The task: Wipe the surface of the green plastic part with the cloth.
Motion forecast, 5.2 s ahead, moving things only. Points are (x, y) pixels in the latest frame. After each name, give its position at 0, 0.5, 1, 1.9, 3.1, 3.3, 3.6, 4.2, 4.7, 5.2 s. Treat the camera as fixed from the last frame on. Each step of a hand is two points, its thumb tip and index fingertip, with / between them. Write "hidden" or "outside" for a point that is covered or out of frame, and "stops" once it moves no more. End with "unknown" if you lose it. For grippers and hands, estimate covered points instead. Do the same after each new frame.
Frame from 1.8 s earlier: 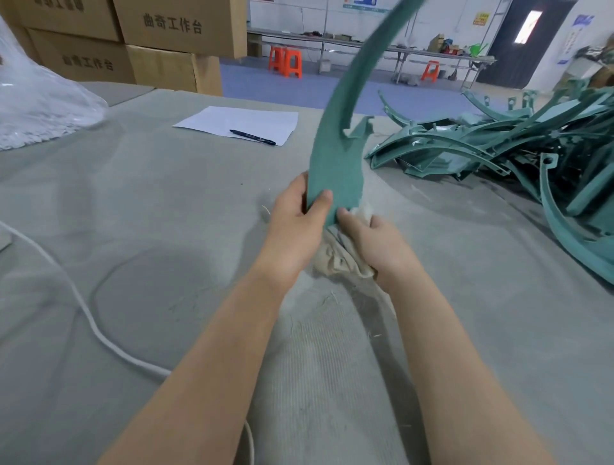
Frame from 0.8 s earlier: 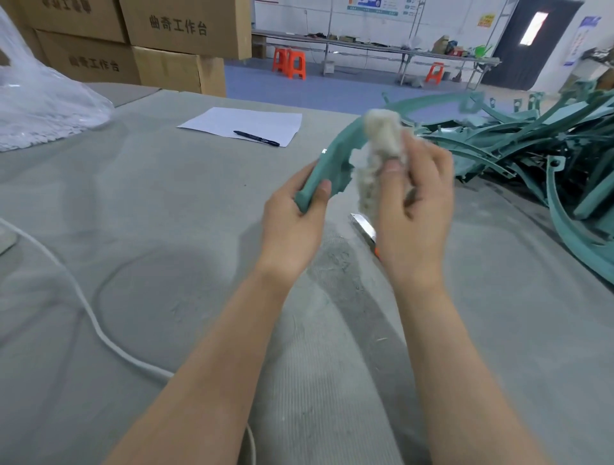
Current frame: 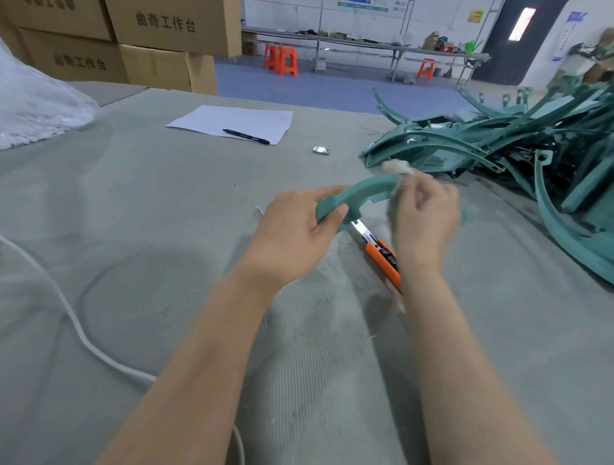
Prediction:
green curved plastic part: (353, 197) (335, 191) (336, 196) (347, 196) (317, 193) (326, 195) (344, 164) (306, 148) (305, 153) (304, 157)
off-white cloth: (396, 173) (357, 177) (356, 184) (384, 187) (333, 181) (343, 183) (304, 182) (370, 204) (408, 246) (407, 290)
left hand: (339, 201)/(361, 187) (324, 198)/(342, 190) (328, 203)/(352, 208) (329, 201)/(347, 187) (321, 197)/(337, 186) (328, 200)/(341, 183) (308, 199)/(319, 204) (283, 170)/(290, 152) (289, 172)/(296, 153) (289, 174)/(298, 156)
right hand: (412, 175)/(401, 173) (371, 167)/(360, 158) (369, 174)/(357, 170) (394, 179)/(379, 180) (342, 176)/(334, 163) (353, 177)/(343, 165) (312, 182)/(301, 162) (381, 152)/(341, 168) (416, 213)/(426, 192) (369, 273)/(395, 276)

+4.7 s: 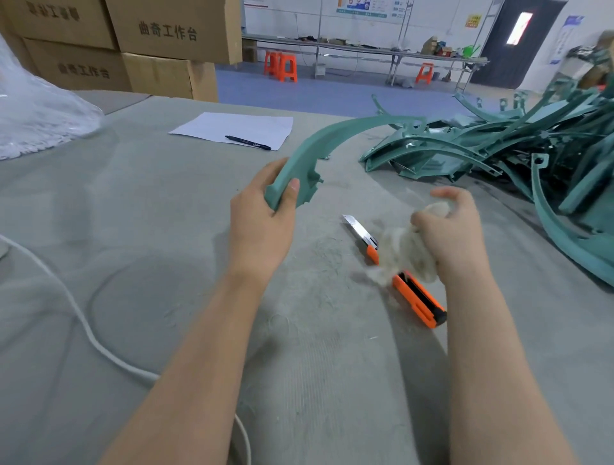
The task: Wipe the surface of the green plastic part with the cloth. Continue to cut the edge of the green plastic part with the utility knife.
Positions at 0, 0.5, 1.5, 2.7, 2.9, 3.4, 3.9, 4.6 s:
green curved plastic part: (307, 160) (306, 164) (302, 164) (328, 167) (314, 173) (312, 174) (305, 170) (317, 162)
off-white cloth: (408, 249) (408, 292) (398, 244) (378, 259) (371, 273) (384, 265) (369, 285) (382, 269)
orange utility knife: (398, 275) (380, 265) (371, 207) (346, 231) (327, 244) (349, 233) (311, 249) (342, 237)
left hand: (291, 178)/(298, 160) (291, 180)/(299, 163) (285, 181)/(293, 164) (299, 192)/(312, 182) (295, 194)/(306, 187) (294, 188)/(305, 174) stops
right hand: (415, 217)/(425, 196) (370, 275)/(395, 278) (367, 201)/(372, 167) (337, 213)/(328, 199) (319, 228)/(307, 214) (341, 217)/(334, 203) (318, 248)/(298, 231) (335, 225)/(327, 209)

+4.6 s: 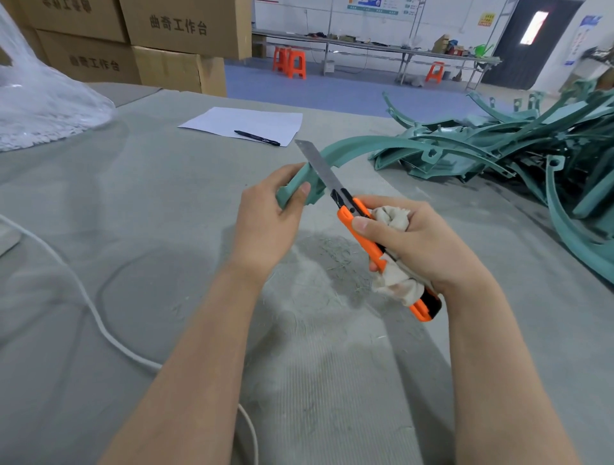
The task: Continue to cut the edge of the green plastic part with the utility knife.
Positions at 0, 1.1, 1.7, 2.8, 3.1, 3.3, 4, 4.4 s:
green curved plastic part: (329, 158) (315, 161) (307, 161) (339, 193) (340, 199) (320, 186) (281, 171) (281, 172)
off-white cloth: (394, 268) (386, 275) (376, 280) (391, 238) (400, 241) (401, 243) (382, 261) (381, 258)
orange utility knife: (365, 233) (349, 236) (334, 240) (405, 194) (408, 191) (405, 195) (363, 218) (370, 216)
left hand: (301, 184)/(313, 169) (301, 179)/(310, 174) (295, 180)/(304, 170) (333, 226)/(290, 167) (315, 182)/(315, 193) (298, 189)/(296, 184) (260, 180)/(258, 180) (259, 180)/(258, 182)
right hand: (347, 222)/(340, 206) (333, 232)/(324, 216) (317, 238)/(305, 215) (384, 198)/(399, 193) (388, 195)/(401, 187) (391, 183)/(397, 182) (353, 200)/(348, 197) (360, 194)/(357, 197)

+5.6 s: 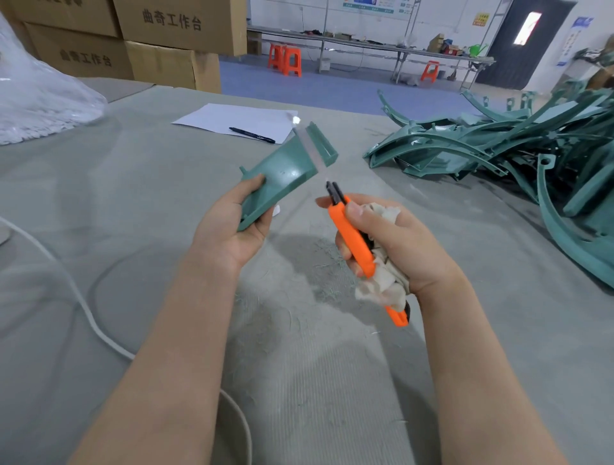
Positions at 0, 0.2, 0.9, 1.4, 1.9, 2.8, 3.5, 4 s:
green curved plastic part: (283, 171) (285, 165) (276, 165) (270, 161) (270, 158) (268, 162) (266, 156) (265, 157)
off-white cloth: (384, 273) (381, 264) (370, 258) (352, 263) (367, 258) (362, 260) (359, 260) (351, 265)
orange utility knife: (350, 230) (359, 219) (354, 215) (332, 220) (355, 212) (348, 218) (344, 217) (335, 222)
left hand: (267, 176)/(266, 180) (263, 175)/(262, 178) (256, 175)/(254, 175) (249, 168)/(249, 164) (246, 167)/(247, 161) (246, 169)/(246, 163) (241, 167)/(244, 159) (235, 168)/(241, 158)
right hand: (345, 202)/(318, 206) (349, 187)/(335, 192) (343, 196)/(340, 193) (318, 206)/(312, 202) (345, 192)/(344, 193) (337, 199)/(334, 202) (334, 198)/(331, 195) (324, 204)/(320, 206)

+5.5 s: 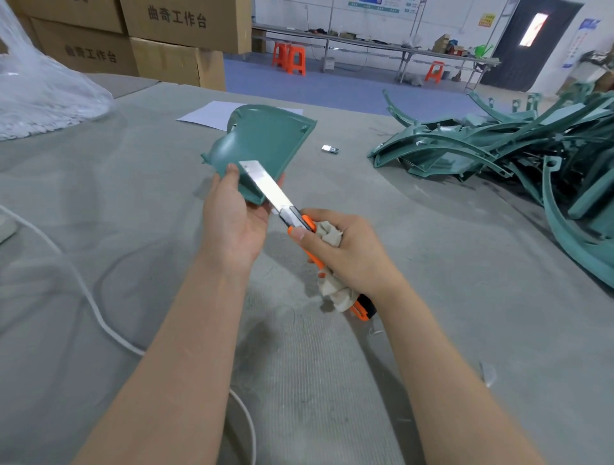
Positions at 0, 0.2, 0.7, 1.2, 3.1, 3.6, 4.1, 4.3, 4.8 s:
green curved plastic part: (263, 146) (257, 147) (294, 149) (316, 152) (376, 180) (363, 177) (376, 166) (360, 165) (326, 147)
off-white cloth: (334, 280) (337, 291) (402, 276) (352, 206) (412, 192) (394, 192) (351, 262) (368, 271) (353, 177)
orange utility knife: (305, 238) (295, 255) (396, 257) (412, 274) stops
left hand: (240, 166)/(253, 154) (240, 166)/(253, 157) (275, 166)/(277, 152) (305, 167)/(312, 156) (369, 194)/(383, 203) (356, 183)/(367, 209) (356, 169)/(369, 159) (331, 171)/(294, 156) (326, 163)/(349, 168)
right hand: (293, 226)/(285, 216) (281, 244)/(271, 239) (385, 233)/(392, 252) (367, 174)/(392, 158) (434, 174)/(439, 156) (396, 185)/(407, 165) (359, 186)/(354, 182) (362, 184)/(359, 169) (378, 159)/(374, 132)

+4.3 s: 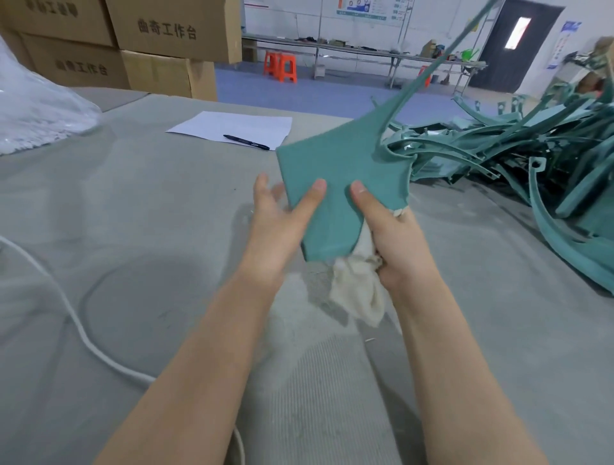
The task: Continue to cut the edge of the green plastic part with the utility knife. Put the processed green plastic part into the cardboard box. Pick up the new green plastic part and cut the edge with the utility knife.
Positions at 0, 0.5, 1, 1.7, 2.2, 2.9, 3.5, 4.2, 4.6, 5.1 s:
green curved plastic part: (345, 173) (311, 156) (290, 153) outside hidden hidden hidden hidden hidden hidden
off-white cloth: (359, 278) (339, 185) (334, 172) (346, 231) stops
green curved plastic part: (422, 151) (422, 151) (422, 151) (422, 151) (422, 151) (422, 151) (422, 151) (411, 114) (406, 107) (401, 124)
left hand: (316, 180)/(280, 166) (311, 173)/(334, 177) (271, 160)/(317, 153) outside outside outside (419, 179)/(420, 177) (408, 167)/(407, 172) (388, 169)/(392, 173) (367, 185)/(372, 190)
right hand: (348, 191)/(344, 177) (361, 167)/(357, 140) (337, 188)/(335, 155) outside outside outside (456, 185)/(469, 179) (410, 182)/(415, 190) (382, 184)/(392, 190) (415, 180)/(398, 194)

